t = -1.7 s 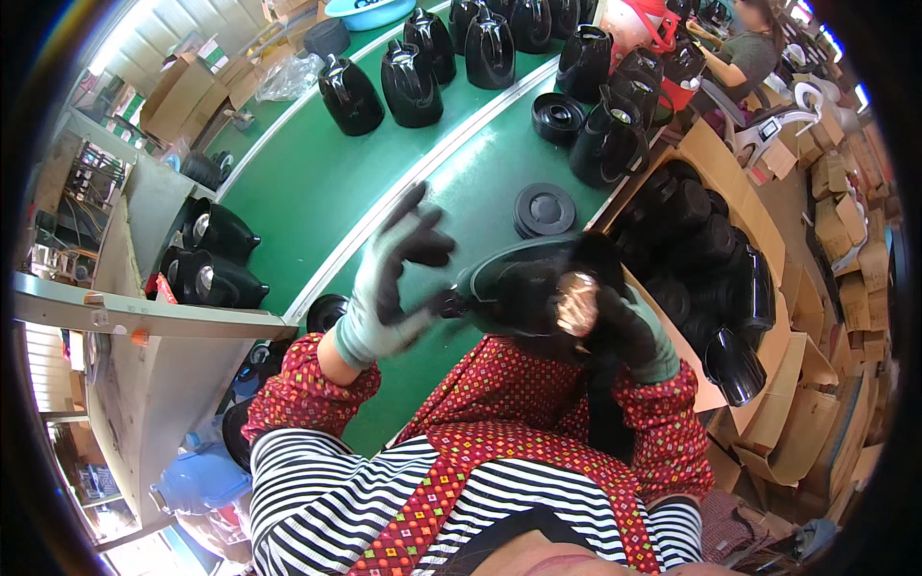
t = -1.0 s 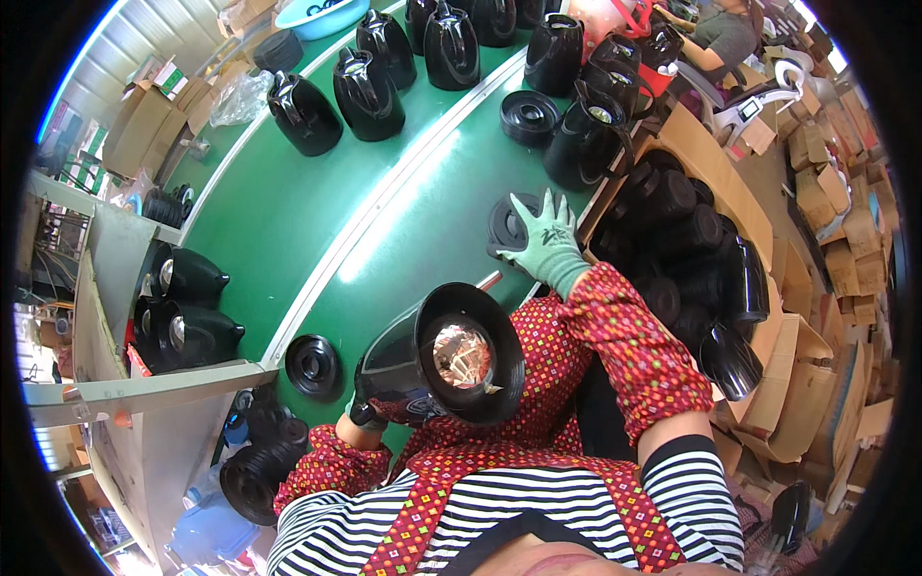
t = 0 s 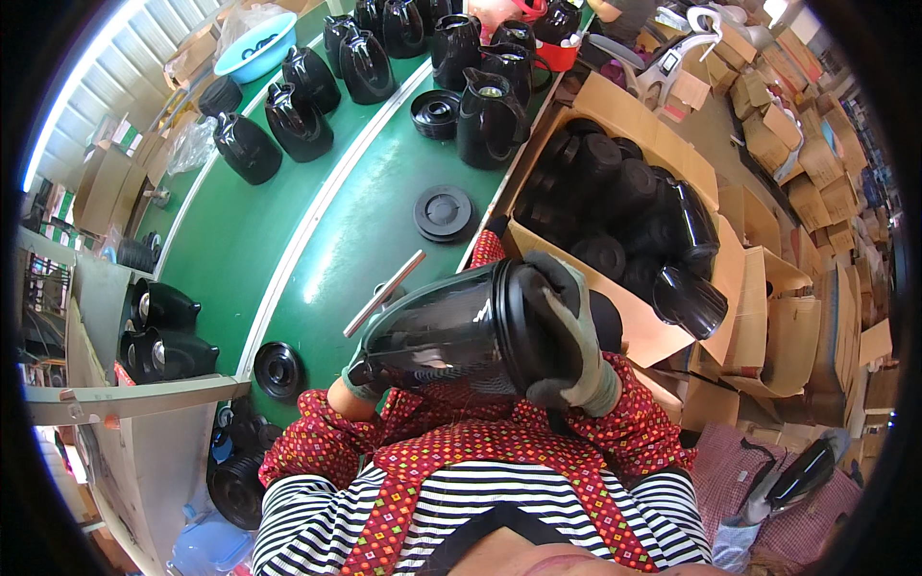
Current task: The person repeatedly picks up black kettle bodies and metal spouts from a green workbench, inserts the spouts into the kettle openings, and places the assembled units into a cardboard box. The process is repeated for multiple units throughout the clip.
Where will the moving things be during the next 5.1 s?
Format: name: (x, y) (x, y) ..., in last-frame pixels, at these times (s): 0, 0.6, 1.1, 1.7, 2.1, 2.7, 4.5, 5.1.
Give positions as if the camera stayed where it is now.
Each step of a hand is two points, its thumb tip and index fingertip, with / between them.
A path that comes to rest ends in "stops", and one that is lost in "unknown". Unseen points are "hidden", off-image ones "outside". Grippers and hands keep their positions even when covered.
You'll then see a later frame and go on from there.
black kettle body: (444, 334) (473, 350) (495, 349) (496, 351) (492, 347) (520, 329) (538, 373) (538, 373)
round black base cap: (530, 327) (588, 358) (610, 353) (613, 372) (599, 369) (622, 337) hidden hidden
left hand: (425, 316)/(458, 298) (427, 350)/(422, 294) (451, 345)/(430, 294) (456, 335)/(446, 286) (460, 356)/(465, 301) (450, 287)/(472, 274) (588, 370)/(615, 326) (541, 297)/(562, 233)
right hand: (515, 402)/(524, 283) (588, 365)/(566, 258) (628, 309)/(548, 274) (621, 339)/(579, 264) (594, 305)/(544, 283) (621, 310)/(596, 271) (527, 294)/(518, 267) (537, 306)/(543, 275)

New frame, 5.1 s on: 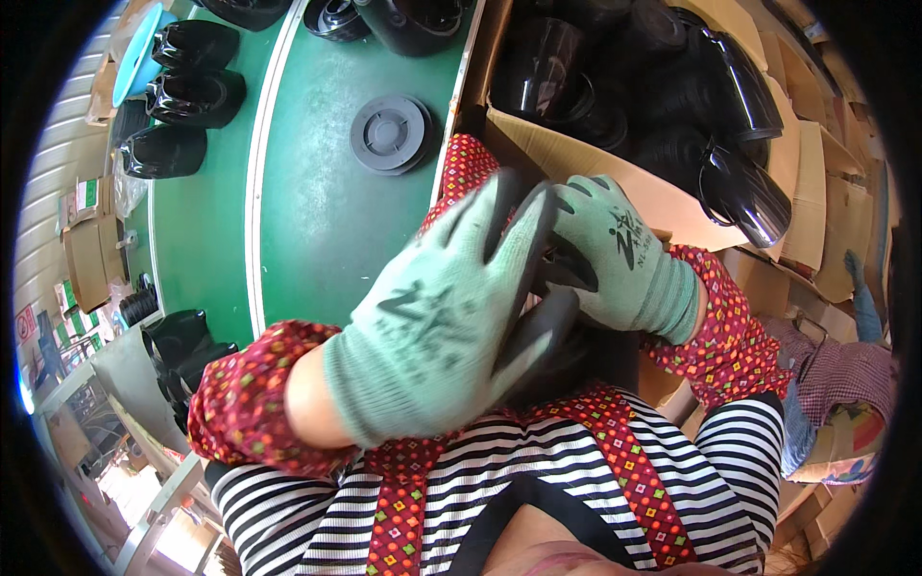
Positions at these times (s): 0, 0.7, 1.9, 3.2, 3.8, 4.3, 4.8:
black kettle body: (555, 367) (555, 367) (555, 367) (428, 268) (179, 191) (185, 183) (185, 183)
black kettle body: (176, 338) (176, 338) (176, 338) (176, 338) (176, 338) (166, 321) (194, 304)
metal T-handle wrench: hidden (556, 254) (527, 279) (321, 263) stops
left hand: (518, 300)/(540, 182) (518, 285)/(536, 238) (513, 453)/(511, 414) (429, 371)/(382, 309) (187, 187)/(199, 195) (169, 292)/(164, 318) (241, 342)/(214, 335)
right hand: (526, 277)/(531, 221) (559, 185)/(539, 175) (520, 251)/(511, 225) (552, 115)/(466, 110) (425, 201)/(415, 178) (424, 223)/(410, 198) (291, 262)/(297, 190)

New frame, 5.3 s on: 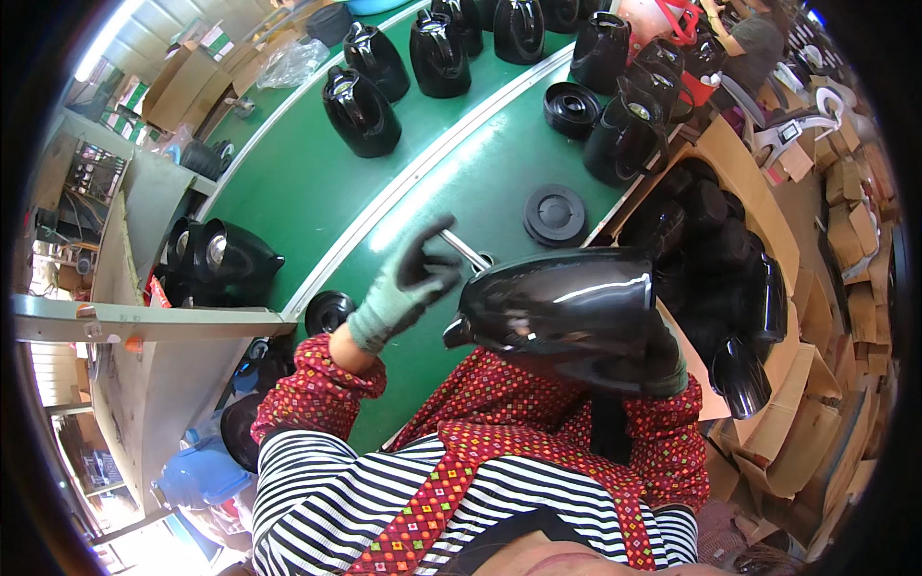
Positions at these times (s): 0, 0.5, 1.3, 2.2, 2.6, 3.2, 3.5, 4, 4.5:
black kettle body: (559, 305) (457, 313) (517, 328) (591, 388) (604, 450) (590, 488) (618, 497) (578, 488) (628, 404)
round black base cap: (555, 215) (550, 216) (603, 325) (660, 407) (676, 464) (659, 492) (675, 500) (650, 549) (704, 388)
left hand: (453, 285)/(445, 226) (464, 339)/(468, 277) (506, 368)/(513, 314) (539, 367)/(560, 325) (552, 404)/(575, 361) (539, 423)/(542, 377) (567, 441)/(593, 396) (581, 441)/(616, 397) (541, 420)/(563, 367)
right hand: (650, 310)/(599, 291) (521, 235)/(538, 185) (596, 372)/(612, 267) (677, 344)/(606, 321) (695, 423)/(666, 355) (684, 458)/(688, 396) (712, 479)/(708, 407) (582, 538)/(655, 509) (719, 370)/(695, 343)

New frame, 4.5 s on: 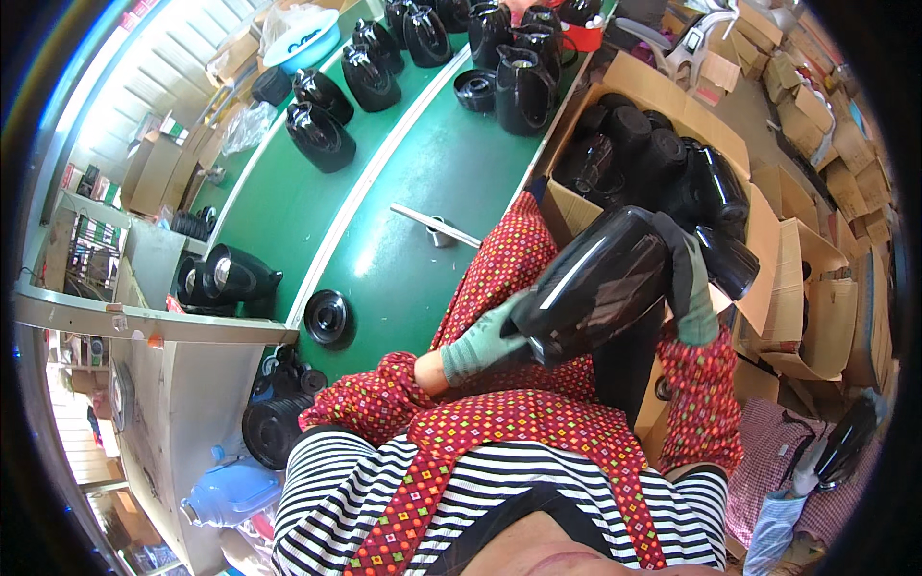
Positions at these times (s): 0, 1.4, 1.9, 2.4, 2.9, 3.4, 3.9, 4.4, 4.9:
black kettle body: (594, 285) hidden (585, 235) (585, 235) (585, 235) (585, 235) (573, 250) (569, 280) (569, 280)
round black base cap: (660, 245) hidden hidden (584, 254) (584, 254) (584, 254) (577, 233) (572, 239) (572, 239)
metal T-handle wrench: (438, 228) hidden (580, 234) (572, 246) (570, 246) (568, 245) (510, 206) (451, 235) (568, 197)
left hand: (529, 342)/(531, 285) (611, 231)/(636, 211) (616, 264)/(654, 224) (562, 220)/(589, 202) (578, 237)/(570, 192) (554, 226)/(568, 216) (488, 208)/(490, 198) (437, 248)/(430, 240) (544, 160)/(559, 149)
right hand: (667, 224)/(637, 216) (563, 221)/(558, 195) (566, 231)/(556, 215) (578, 241)/(576, 217) (567, 248)/(573, 221) (599, 235)/(594, 197) (597, 265)/(601, 200) (606, 224)/(612, 180) (569, 166)/(560, 149)

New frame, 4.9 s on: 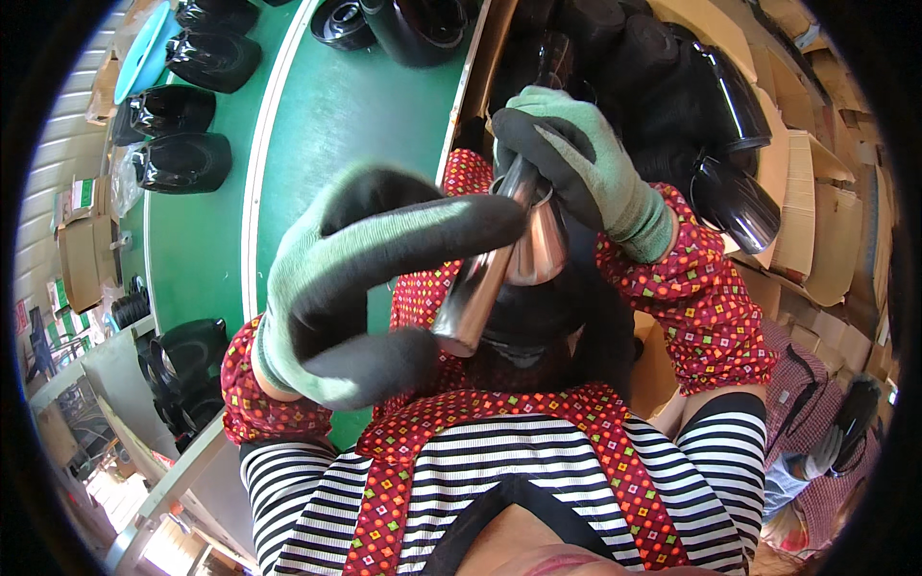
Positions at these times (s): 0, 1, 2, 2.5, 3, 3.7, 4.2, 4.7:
black kettle body: (526, 346) (526, 346) (526, 346) (526, 346) (541, 324) (290, 243) (163, 190) (157, 186)
black kettle body: (192, 353) (192, 353) (192, 353) (192, 353) (192, 353) (192, 353) (192, 353) (176, 341)
metal T-handle wrench: (516, 230) (539, 288) (513, 253) (539, 243) (374, 192) (355, 227) (343, 253) (343, 253)
left hand: (433, 372)/(478, 216) (547, 374)/(587, 317) (481, 304)/(492, 213) (491, 261)/(520, 210) (359, 227)/(351, 203) (282, 349)/(277, 316) (161, 196)/(172, 196) (195, 316)/(166, 335)
right hand: (509, 160)/(488, 128) (512, 228)/(491, 206) (532, 294)/(520, 221) (525, 288)/(568, 226) (549, 359)/(549, 272) (393, 190)/(381, 163) (406, 248)/(386, 221) (410, 238)/(393, 218)

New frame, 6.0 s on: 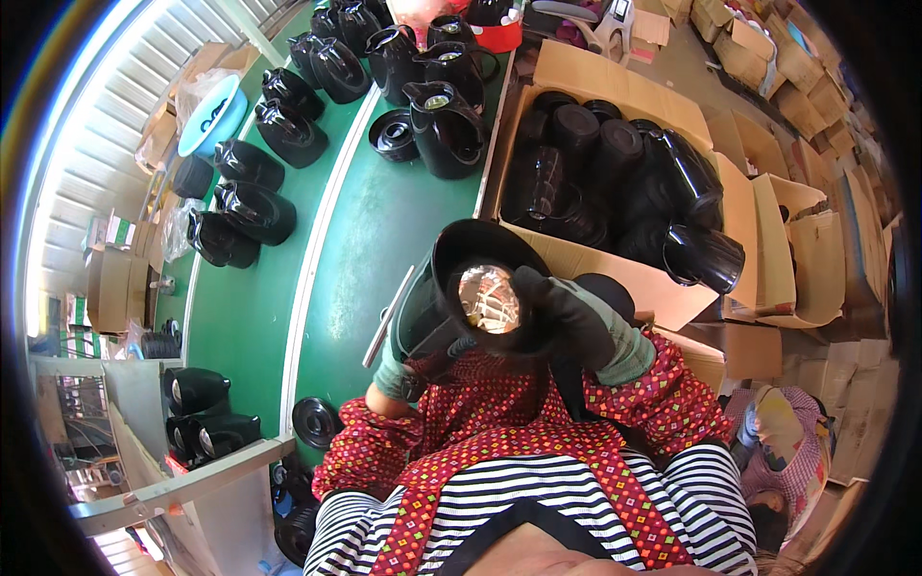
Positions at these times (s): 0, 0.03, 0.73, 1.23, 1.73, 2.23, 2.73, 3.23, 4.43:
black kettle body: (473, 292) (472, 292) (380, 340) (380, 346) (376, 341) (426, 310) (467, 334) (485, 334) (491, 355)
round black base cap: hidden hidden hidden hidden (599, 244) (606, 225) (535, 303) (580, 303) (596, 347)
left hand: (461, 336)/(439, 272) (469, 335)/(446, 270) (418, 316)/(390, 285) (406, 332)/(382, 310) (409, 334)/(387, 313) (430, 332)/(411, 308) (466, 346)/(457, 316) (439, 343)/(411, 313) (445, 352)/(422, 311)
right hand: (530, 270)/(488, 277) (527, 271)/(489, 275) (572, 210)/(587, 188) (556, 247)/(571, 197) (589, 261)/(603, 216) (589, 227)/(608, 191) (532, 348)/(530, 239) (565, 279)/(531, 266) (610, 314)/(555, 254)

